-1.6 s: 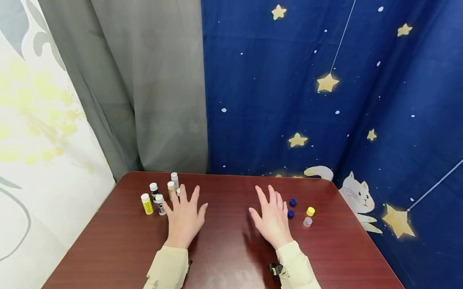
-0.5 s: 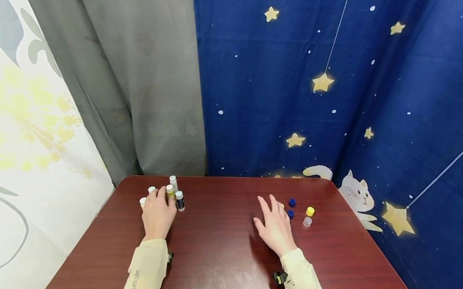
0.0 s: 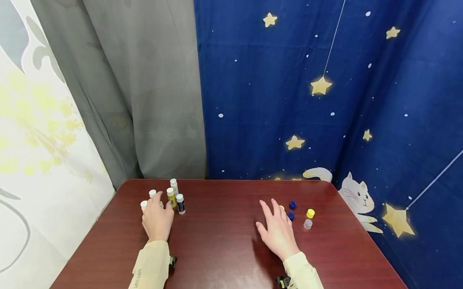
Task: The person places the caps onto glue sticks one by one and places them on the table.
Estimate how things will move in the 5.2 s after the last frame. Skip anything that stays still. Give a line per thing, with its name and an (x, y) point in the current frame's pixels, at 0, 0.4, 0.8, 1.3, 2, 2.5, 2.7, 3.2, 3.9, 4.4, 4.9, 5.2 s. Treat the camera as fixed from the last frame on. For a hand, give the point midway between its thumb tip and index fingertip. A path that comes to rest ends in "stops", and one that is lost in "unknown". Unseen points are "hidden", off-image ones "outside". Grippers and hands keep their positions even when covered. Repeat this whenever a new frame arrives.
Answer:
dark blue glue stick: (159, 209) (159, 209) (161, 208) (162, 207) (165, 199) (167, 197) (168, 196) (172, 198) (175, 202) (178, 204) (180, 207) (181, 207)
dark blue cap: (293, 206) (293, 206) (293, 206) (293, 206) (293, 206) hidden hidden hidden (290, 203) (290, 202) (288, 198) (285, 196)
left hand: (160, 197) (155, 201) (158, 208) (158, 208) (162, 197) (166, 193) (168, 192) (171, 194) (173, 197) (175, 200) (177, 203) (178, 203)
right hand: (255, 212) (256, 213) (257, 213) (258, 214) (260, 209) (278, 193) (280, 191) (284, 194) (286, 205) (285, 204) (283, 200) (280, 197)

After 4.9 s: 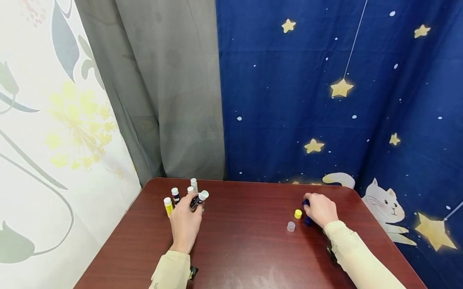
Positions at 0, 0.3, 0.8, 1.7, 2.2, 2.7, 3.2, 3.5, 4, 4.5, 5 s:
dark blue glue stick: (199, 201) (200, 201) (202, 201) (207, 202) (211, 202) (215, 203) (221, 205) (224, 206) (230, 209) (233, 210) (234, 213)
dark blue cap: (306, 202) (303, 200) (298, 195) (286, 194) (279, 195) (270, 197) (263, 199) (259, 200) (255, 203) (251, 206) (245, 209)
left hand: (196, 199) (197, 199) (198, 200) (203, 200) (208, 201) (212, 203) (216, 205) (219, 206) (224, 209) (227, 211) (228, 214)
right hand: (301, 204) (298, 200) (293, 195) (280, 194) (273, 196) (265, 198) (258, 199) (254, 201) (250, 204) (245, 207) (242, 210)

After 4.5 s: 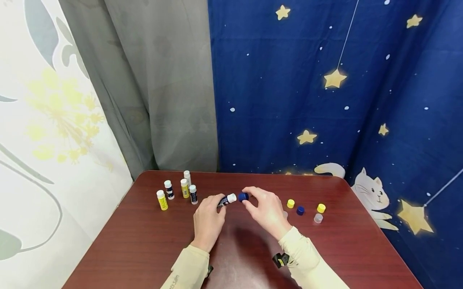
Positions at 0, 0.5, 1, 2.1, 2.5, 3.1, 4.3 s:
dark blue glue stick: (226, 201) (228, 203) (230, 204) (230, 206) (229, 208) (227, 205) (258, 182)
dark blue cap: (244, 197) (239, 199) (238, 201) (237, 203) (236, 205) (237, 203) (269, 180)
left hand: (221, 201) (222, 204) (224, 205) (224, 206) (223, 207) (221, 204) (199, 198)
right hand: (238, 198) (235, 200) (234, 202) (233, 204) (231, 205) (232, 203) (263, 182)

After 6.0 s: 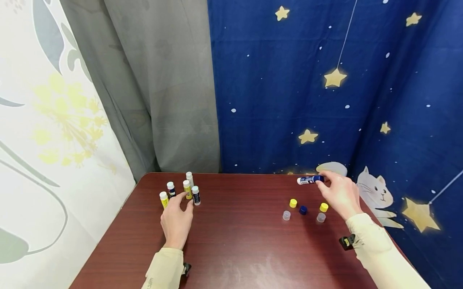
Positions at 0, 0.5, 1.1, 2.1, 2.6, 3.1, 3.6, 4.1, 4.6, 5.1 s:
dark blue glue stick: (308, 181) (326, 185) (343, 190) (358, 198) (359, 200) (358, 206) stops
dark blue cap: (318, 179) (337, 184) (354, 188) (368, 194) (368, 195) (365, 200) (364, 200) (362, 198) (363, 198) hidden
left hand: (185, 197) (175, 198) (168, 202) (159, 200) (160, 200) (161, 200) (161, 201) (161, 198) (161, 194) (164, 194)
right hand: (314, 179) (334, 184) (350, 188) (364, 196) (363, 198) (361, 202) (360, 202) (357, 200) (357, 198) (352, 193)

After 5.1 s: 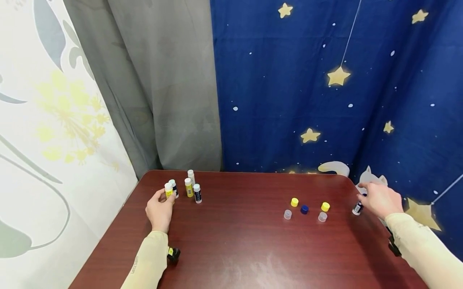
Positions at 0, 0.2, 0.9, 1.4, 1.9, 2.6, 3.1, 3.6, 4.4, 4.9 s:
yellow glue stick: (169, 192) (171, 191) (180, 189) (183, 189) (186, 188) (190, 188) (192, 188) (194, 188) (196, 188) (199, 189)
yellow cap: (326, 206) (326, 206) (326, 206) (326, 206) (324, 207) (327, 201) (321, 194) (314, 191) (302, 187) (297, 185)
left hand: (165, 191) (167, 191) (178, 189) (180, 188) (183, 187) (188, 186) (190, 185) (192, 185) (195, 186) (197, 187)
right hand: (354, 193) (351, 192) (331, 197) (320, 203) (319, 208) (321, 201) (315, 195) (309, 191) (297, 187) (291, 185)

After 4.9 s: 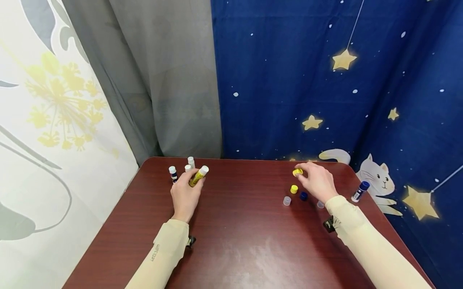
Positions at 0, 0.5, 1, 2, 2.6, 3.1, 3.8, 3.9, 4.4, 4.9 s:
yellow glue stick: (199, 176) (204, 177) (205, 177) (211, 176) (213, 176) (216, 177) (219, 179) (220, 179) (222, 180) (224, 181)
yellow cap: (297, 173) (294, 173) (285, 172) (271, 169) (262, 168) (259, 168) (250, 169) (250, 169) (245, 172) (241, 173)
left hand: (197, 174) (201, 175) (203, 176) (209, 174) (211, 175) (214, 177) (216, 178) (217, 178) (220, 180) (221, 181)
right hand: (292, 173) (287, 172) (279, 172) (265, 169) (256, 168) (253, 168) (245, 169) (243, 170) (238, 172) (234, 174)

